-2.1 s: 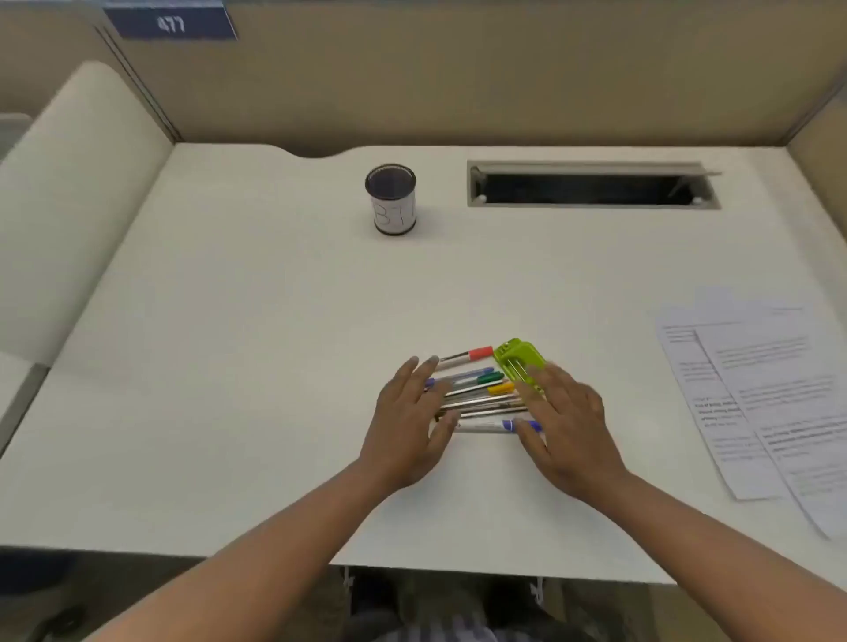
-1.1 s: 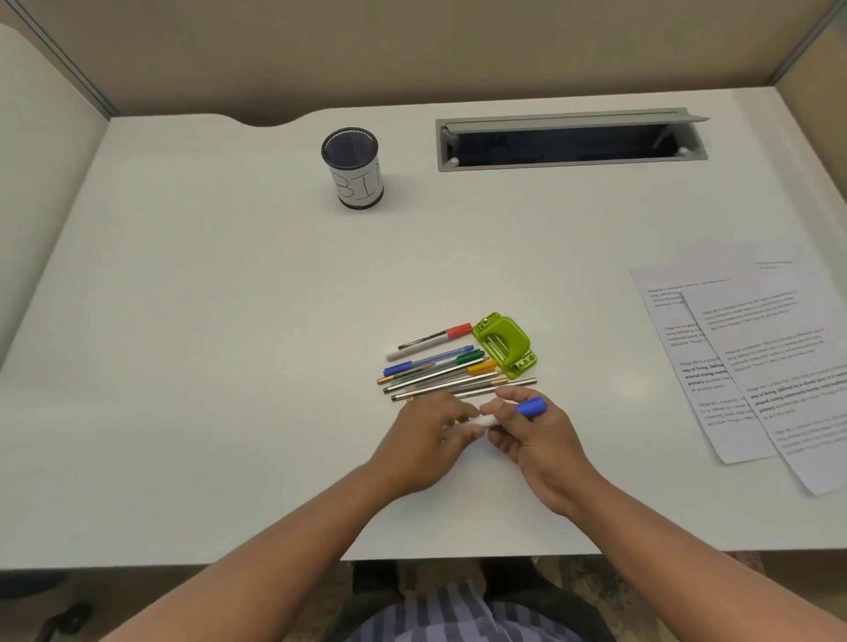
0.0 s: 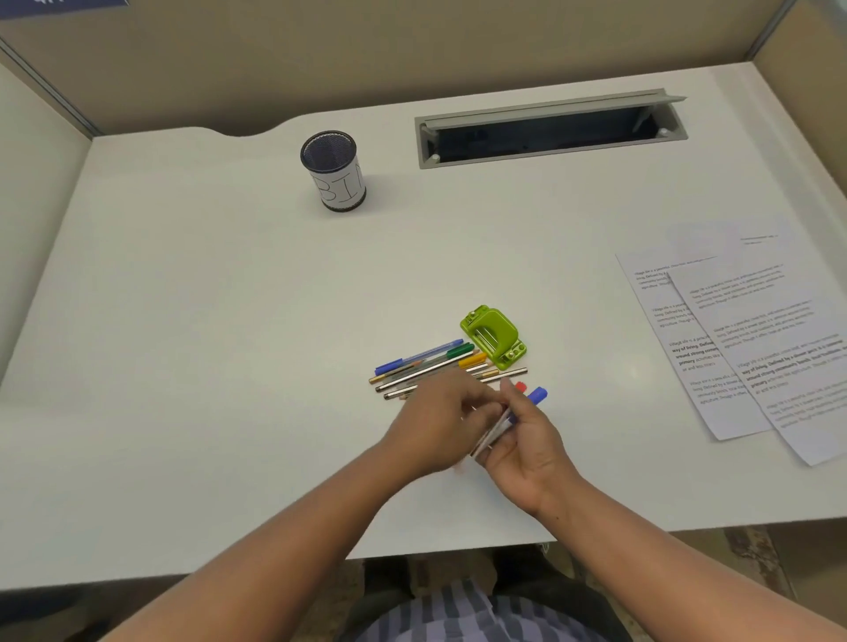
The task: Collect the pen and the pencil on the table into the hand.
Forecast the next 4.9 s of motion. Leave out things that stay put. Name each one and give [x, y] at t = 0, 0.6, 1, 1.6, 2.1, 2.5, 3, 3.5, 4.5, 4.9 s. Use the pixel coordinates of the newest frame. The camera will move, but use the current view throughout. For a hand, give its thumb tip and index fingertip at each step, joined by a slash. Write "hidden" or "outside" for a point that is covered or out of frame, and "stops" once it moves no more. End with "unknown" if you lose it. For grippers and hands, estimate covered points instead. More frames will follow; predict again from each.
bunch of pens, markers and pencils: [503, 424] [518, 441] [512, 441] [507, 443] [501, 442] [492, 422] [498, 391] [513, 407] [531, 402] [523, 392]
left hand: [488, 400]/[498, 391] [395, 362]/[400, 352] [396, 361]/[396, 360] [397, 368]/[394, 367] [390, 364]/[390, 366] [464, 404]/[466, 413] [483, 418]/[486, 407] [458, 386]/[462, 361] [446, 419]/[451, 411] [513, 419]/[515, 411]
right hand: [498, 382]/[477, 393] [509, 395]/[503, 406] [504, 393]/[499, 405] [503, 394]/[496, 405] [498, 397]/[484, 405] [507, 372]/[466, 378] [563, 356]/[476, 363] [520, 359]/[506, 369] [552, 353]/[530, 366] [530, 344]/[497, 363]

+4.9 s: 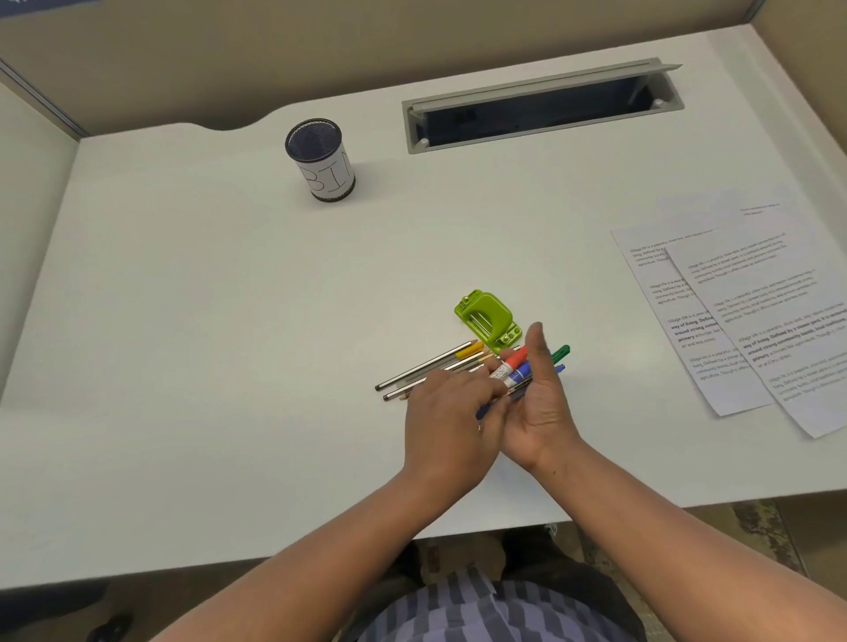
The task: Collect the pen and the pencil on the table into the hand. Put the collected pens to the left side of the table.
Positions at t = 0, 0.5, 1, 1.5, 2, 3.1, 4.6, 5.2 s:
bunch of pens, markers and pencils: [516, 375] [520, 403] [516, 405] [513, 410] [520, 407] [484, 374] [390, 361] [163, 361]
left hand: [508, 402]/[509, 394] [446, 375]/[432, 354] [442, 374]/[434, 369] [438, 369]/[433, 370] [465, 382]/[446, 369] [463, 377]/[464, 375] [403, 327]/[404, 335] [168, 355]/[161, 352]
right hand: [522, 326]/[491, 346] [512, 351]/[507, 369] [511, 354]/[505, 370] [505, 359]/[498, 376] [512, 357]/[505, 375] [489, 339]/[453, 351] [423, 307]/[415, 316] [185, 363]/[145, 290]

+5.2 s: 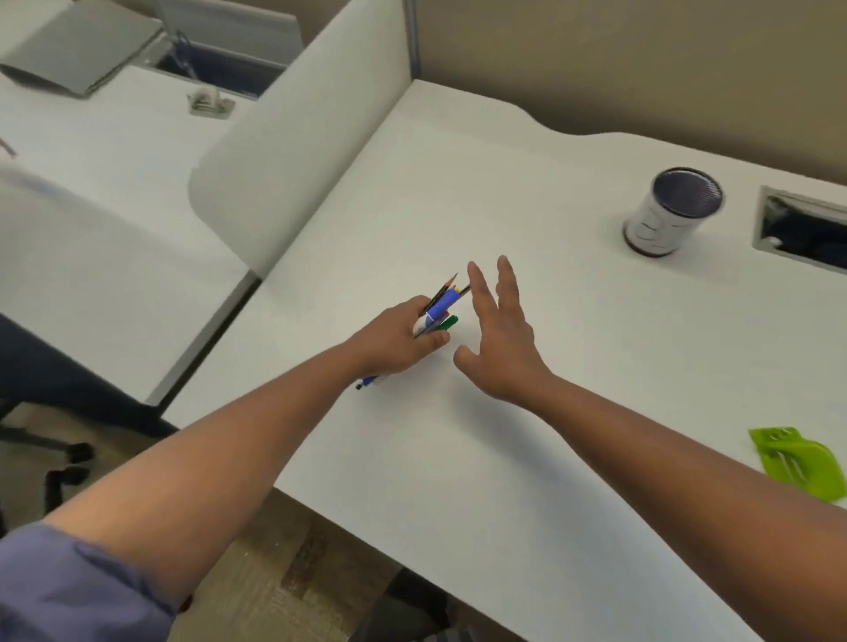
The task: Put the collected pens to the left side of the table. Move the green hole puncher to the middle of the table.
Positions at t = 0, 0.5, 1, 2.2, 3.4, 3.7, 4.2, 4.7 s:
bunch of pens, markers and pencils: [421, 326] [392, 314] [382, 314] [356, 314] stops
green hole puncher: [801, 465] [801, 465] [801, 465] [801, 465] [799, 476] [815, 433] [800, 331] [797, 329]
left hand: [447, 332]/[437, 322] [397, 319]/[385, 299] [388, 334]/[372, 286] [418, 340]/[415, 303] [762, 447]/[813, 432] [788, 410]/[822, 385] [786, 338]/[794, 298] [825, 381]/[841, 326]
right hand: [460, 349]/[474, 265] [399, 308]/[396, 277] [390, 319]/[384, 280] [452, 346]/[456, 302] [784, 506]/[809, 492] [820, 464]/[826, 427] [816, 358]/[827, 313] outside

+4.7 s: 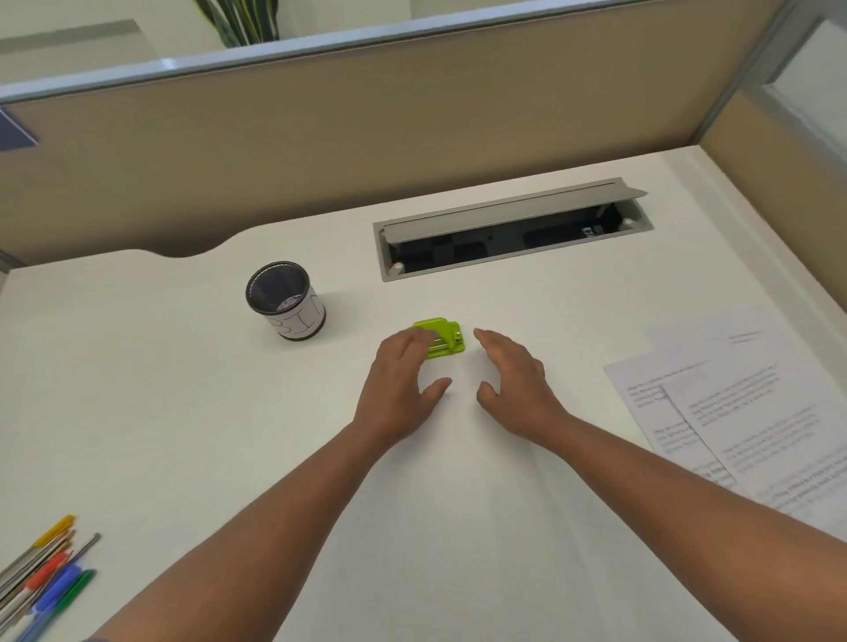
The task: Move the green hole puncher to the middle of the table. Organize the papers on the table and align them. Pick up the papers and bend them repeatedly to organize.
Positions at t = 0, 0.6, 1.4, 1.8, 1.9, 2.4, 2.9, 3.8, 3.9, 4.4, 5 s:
stack of printed papers: [741, 424] [741, 424] [693, 445] [587, 484] [551, 497] [474, 529] [473, 536] [473, 546] [473, 548] [466, 529] [445, 432]
left hand: [450, 386]/[436, 338] [665, 531]/[659, 455] [690, 550]/[680, 472] [554, 606]/[555, 518] [516, 618]/[520, 530] outside/[408, 554] [405, 575]/[385, 569] [405, 568]/[404, 545] [407, 568]/[409, 546] [395, 553]/[404, 526] [336, 521]/[344, 514]
right hand: [490, 388]/[483, 334] [734, 479]/[744, 436] [755, 490]/[774, 426] [629, 532]/[652, 460] [592, 541]/[619, 469] [498, 576]/[529, 501] [509, 558]/[544, 532] [511, 572]/[525, 529] [509, 572]/[524, 530] [496, 559]/[523, 487] [520, 509]/[513, 478]

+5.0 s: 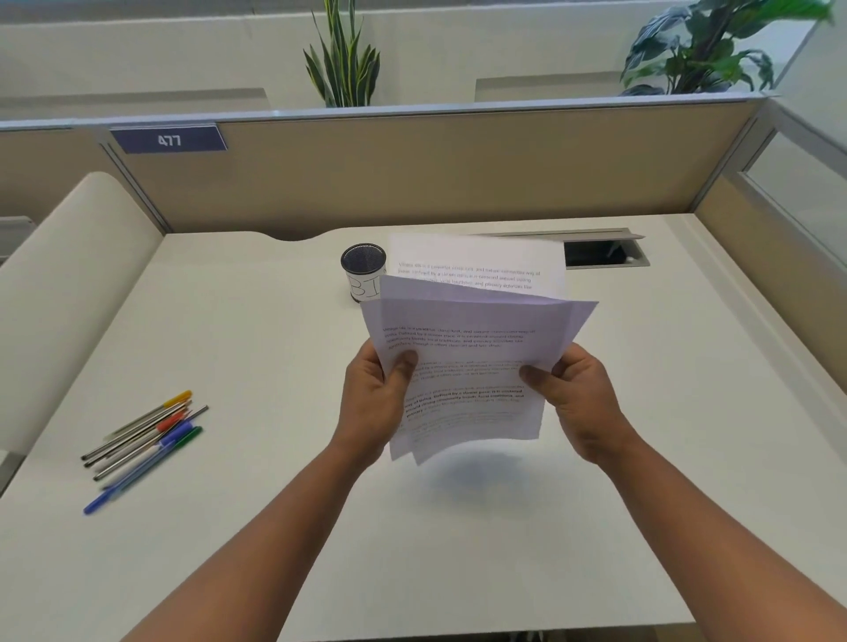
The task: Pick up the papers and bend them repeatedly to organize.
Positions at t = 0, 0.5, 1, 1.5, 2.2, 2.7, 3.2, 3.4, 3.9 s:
stack of printed papers: [474, 351] [470, 344] [474, 379] [470, 377] [473, 387] [475, 389] [430, 353] [433, 347] [469, 367]
left hand: [410, 348]/[418, 338] [406, 352]/[414, 347] [416, 370]/[418, 354] [409, 377]/[427, 365] [414, 403]/[434, 383] [429, 400]/[439, 383] [403, 374]/[402, 360] [409, 374]/[406, 359] [370, 365]/[314, 338]
right hand: [521, 370]/[519, 346] [522, 364]/[516, 348] [511, 392]/[505, 375] [505, 397]/[496, 377] [507, 421]/[491, 396] [508, 426]/[492, 403] [515, 426]/[510, 402] [494, 419]/[495, 390] [528, 401]/[526, 378]

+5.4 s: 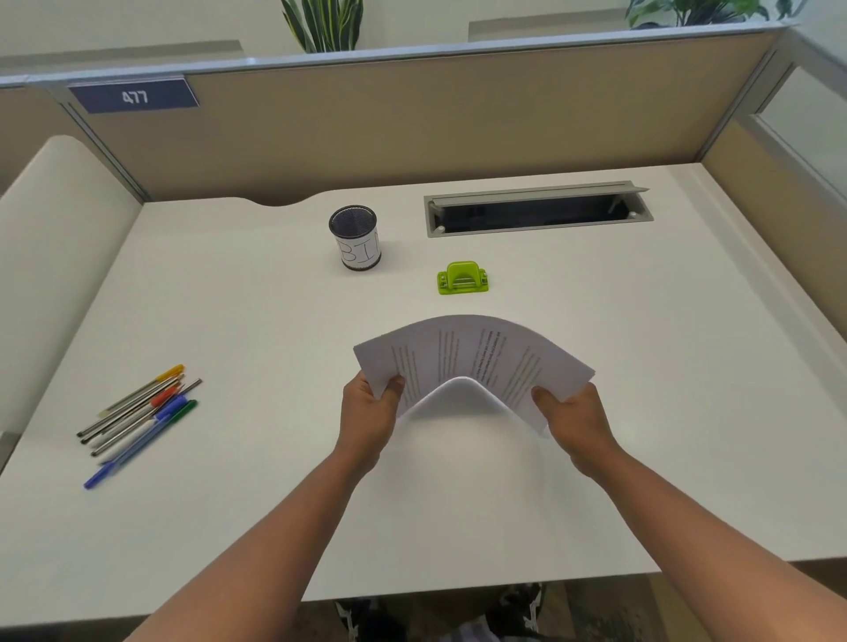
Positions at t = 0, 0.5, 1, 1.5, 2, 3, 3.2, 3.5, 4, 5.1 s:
stack of printed papers: [470, 355] [460, 324] [485, 321] [463, 337] [469, 340] [424, 314] [438, 321] [471, 332] [475, 349] [474, 368]
left hand: [395, 376]/[401, 365] [395, 371]/[393, 353] [415, 373]/[383, 354] [425, 335]/[428, 320] [424, 350]/[436, 341] [403, 351]/[395, 329] [417, 356]/[409, 335] [395, 361]/[339, 349] [387, 356]/[393, 344] [394, 386]/[403, 384]
right hand: [538, 389]/[533, 375] [540, 365]/[546, 355] [511, 354]/[506, 335] [512, 353]/[498, 348] [519, 368]/[498, 362] [511, 386]/[508, 364] [506, 380]/[507, 356] [545, 361]/[539, 342] [556, 367]/[549, 353] [547, 386]/[538, 379]

